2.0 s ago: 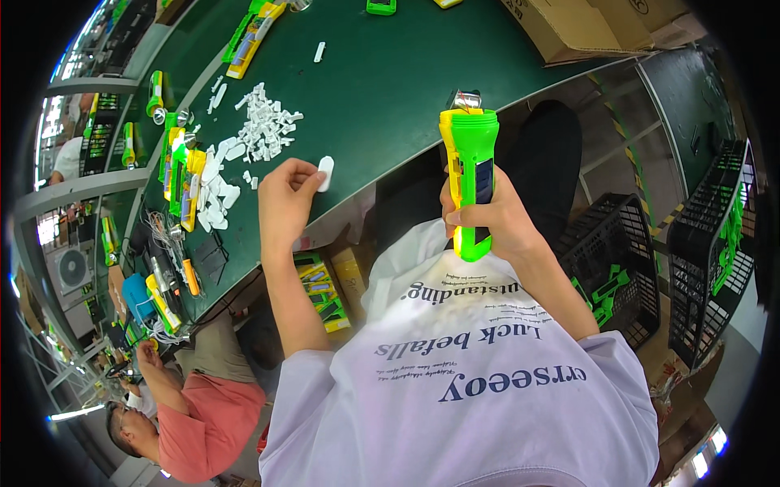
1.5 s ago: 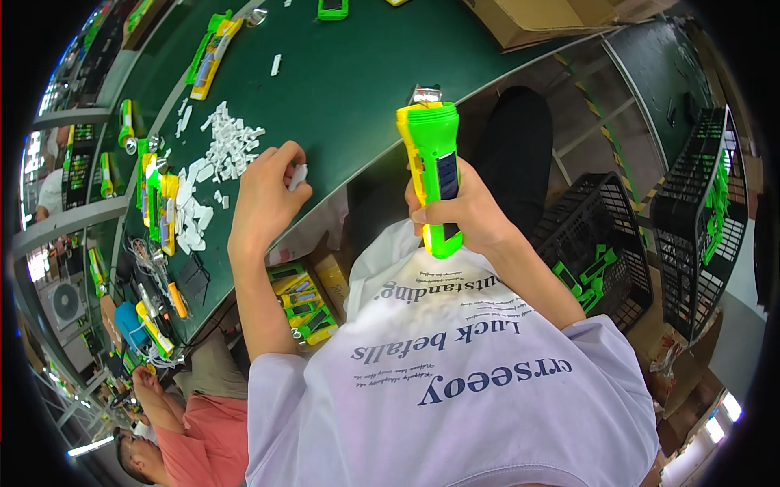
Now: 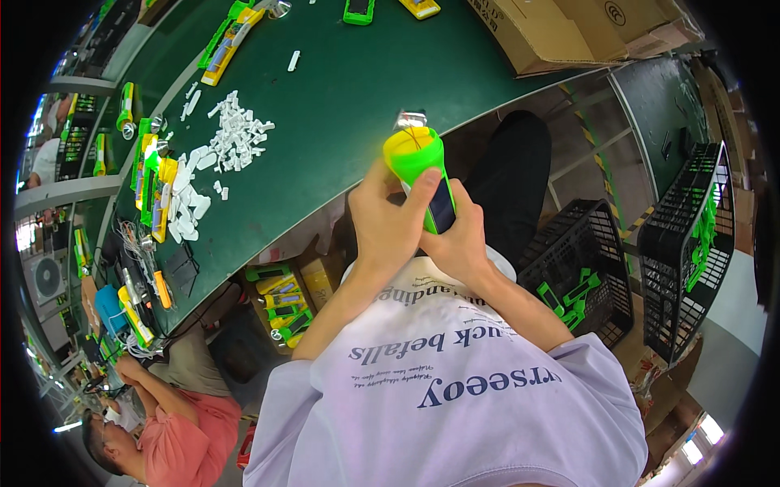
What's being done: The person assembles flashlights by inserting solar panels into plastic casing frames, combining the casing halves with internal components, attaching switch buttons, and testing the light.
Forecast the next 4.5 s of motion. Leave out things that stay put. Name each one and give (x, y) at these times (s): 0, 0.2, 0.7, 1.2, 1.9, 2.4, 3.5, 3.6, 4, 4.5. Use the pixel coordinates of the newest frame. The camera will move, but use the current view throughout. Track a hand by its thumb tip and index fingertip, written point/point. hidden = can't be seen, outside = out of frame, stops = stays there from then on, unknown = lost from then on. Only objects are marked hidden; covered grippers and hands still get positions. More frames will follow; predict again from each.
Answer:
green and yellow flashlight: (424, 177) (422, 178) (429, 197) (471, 188) (463, 190) (467, 197) (452, 206) (457, 203) (450, 208) (447, 211)
white oval plastic cover: hidden hidden (433, 196) (490, 184) (483, 185) (486, 195) (471, 200) (476, 197) (466, 206) (463, 210)
small white switch button: hidden hidden hidden hidden (267, 183) (458, 193) (442, 198) (445, 191) (434, 198) hidden
left hand: (432, 166)/(420, 156) (422, 161)/(419, 149) (422, 138)/(416, 134) (284, 148)/(287, 152) (271, 175)/(264, 163) (458, 190)/(437, 158) (442, 181)/(421, 119) (446, 189)/(411, 119) (436, 195)/(411, 129) (432, 187)/(424, 136)
right hand: (409, 225)/(428, 201) (409, 220)/(434, 191) (425, 227)/(417, 202) (476, 223)/(449, 211) (471, 234)/(442, 217) (469, 246)/(439, 230) (452, 250)/(430, 237) (453, 248)/(433, 233) (433, 258)/(429, 241) (428, 258)/(430, 248)

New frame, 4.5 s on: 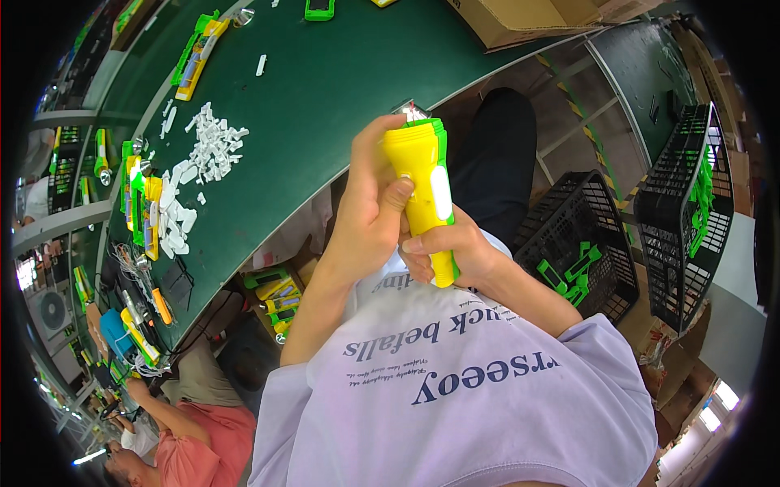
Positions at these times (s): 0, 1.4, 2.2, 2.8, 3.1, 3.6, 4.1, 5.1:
green and yellow flashlight: (425, 195) (424, 203) (421, 206) (388, 193) (366, 193) (123, 68) (154, 61) (134, 82)
white oval plastic cover: (441, 192) (436, 204) (442, 202) (396, 182) (373, 173) hidden hidden hidden
left hand: (407, 172)/(393, 122) (410, 193)/(390, 138) (415, 195)/(402, 142) (391, 237)/(373, 162) (384, 226)/(368, 183) (141, 76)/(151, 84) (154, 62)/(135, 74) outside
right hand: (410, 244)/(413, 234) (408, 255)/(408, 238) (418, 248)/(412, 227) (429, 213)/(430, 170) (421, 157)/(402, 140) (409, 101)/(410, 79) (415, 120)/(416, 99) (415, 127)/(412, 105)

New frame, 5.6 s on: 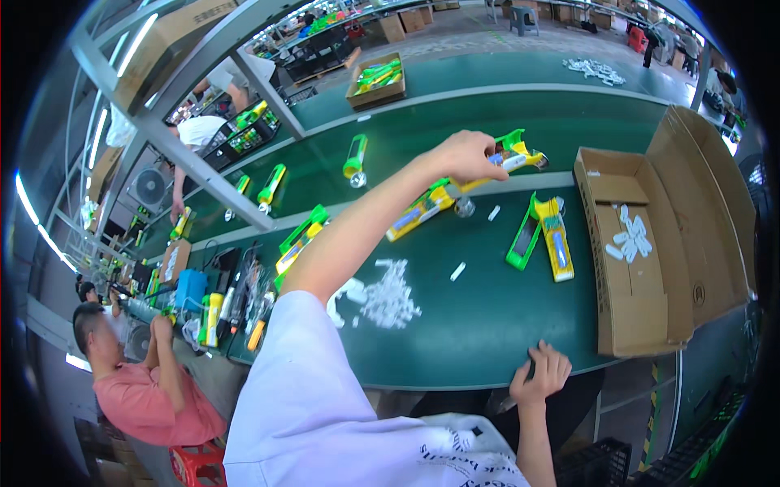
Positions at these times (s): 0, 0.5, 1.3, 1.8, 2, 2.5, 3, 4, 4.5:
green and yellow flashlight: (502, 159) (501, 401) (507, 424) (510, 427) (511, 426) (509, 425) (509, 424) (487, 420) (483, 421)
left hand: (505, 185)/(488, 164) (481, 385)/(483, 346) (471, 410)/(479, 378) (480, 424)/(489, 389) (484, 422)/(489, 386) (484, 423)/(490, 387) (484, 427)/(493, 393) (485, 414)/(490, 394) (475, 415)/(484, 392)
right hand: (526, 367)/(534, 350) (490, 389)/(476, 375) (502, 407)/(493, 390) (498, 408)/(498, 390) (498, 409)/(500, 389) (496, 411)/(501, 390) (490, 417)/(498, 392) (469, 424)/(493, 394) (466, 427)/(495, 393)

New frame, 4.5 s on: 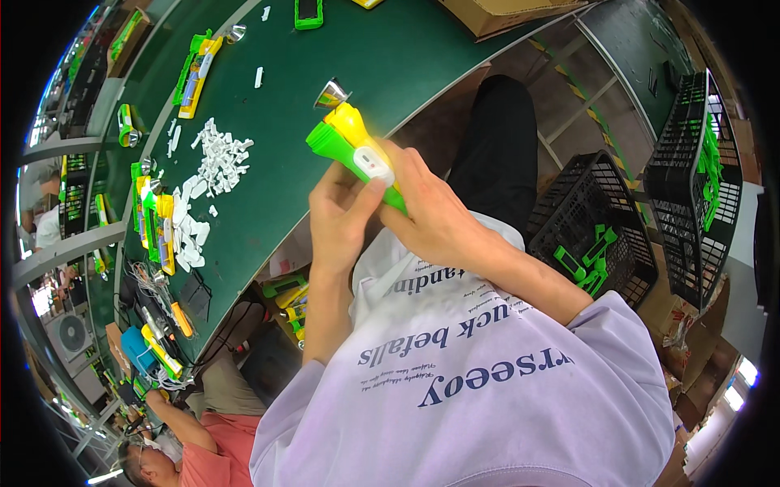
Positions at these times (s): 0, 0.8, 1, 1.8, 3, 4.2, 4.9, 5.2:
green and yellow flashlight: (364, 159) (369, 186) (392, 203) (411, 197) (413, 188) (419, 194) (398, 191) (405, 194)
white oval plastic cover: hidden hidden hidden hidden (235, 231) (403, 200) (409, 206) (411, 209)
left hand: (382, 183)/(373, 155) (333, 190)/(335, 148) (344, 161)/(361, 136) (251, 198)/(249, 189) (239, 239)/(232, 215) (403, 200)/(392, 183) (407, 175)/(391, 163) (389, 160)/(390, 138)
right hand: (391, 207)/(384, 144) (395, 230)/(376, 175) (432, 233)/(371, 226) (403, 240)/(388, 204) (402, 236)/(387, 201) (409, 239)/(392, 209) (398, 230)/(411, 191) (396, 238)/(404, 203)

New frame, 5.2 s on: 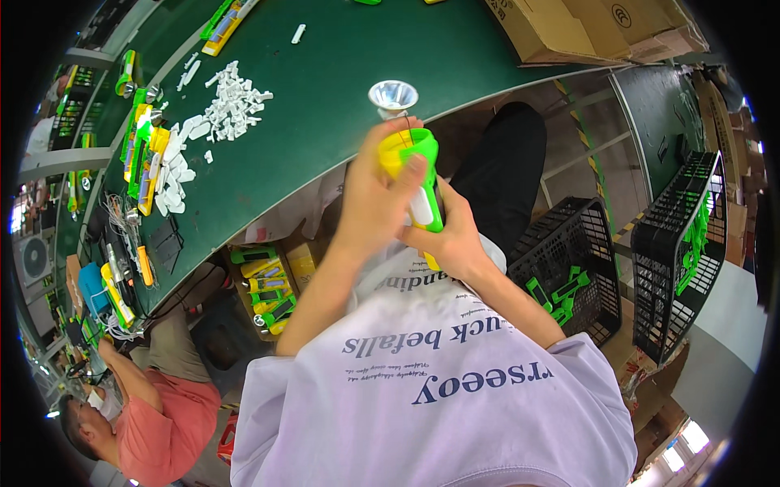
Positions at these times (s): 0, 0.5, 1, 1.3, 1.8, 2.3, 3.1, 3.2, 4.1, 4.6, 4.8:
green and yellow flashlight: (418, 189) (435, 197) (452, 191) (454, 185) (472, 188) (464, 191) (456, 197) (451, 196) (445, 196) stops
white oval plastic cover: (420, 205) (450, 188) (469, 182) (471, 182) (490, 192) (480, 191) (469, 200) (463, 194) stops
small white switch button: hidden hidden (234, 136) (321, 147) (460, 184) (449, 176) hidden hidden hidden hidden hidden
left hand: (418, 150)/(418, 130) (349, 109)/(347, 144) (235, 137)/(229, 134) (319, 149)/(313, 146) (458, 182)/(449, 185) (453, 172)/(463, 152) (443, 170)/(468, 171) (437, 164)/(463, 169) unknown
right hand: (396, 230)/(410, 197) (435, 228)/(414, 219) (457, 219)/(428, 209) (458, 220)/(432, 210) (469, 237)/(442, 214) (449, 225)/(435, 219) (438, 235)/(427, 230) (432, 228)/(424, 226) stops

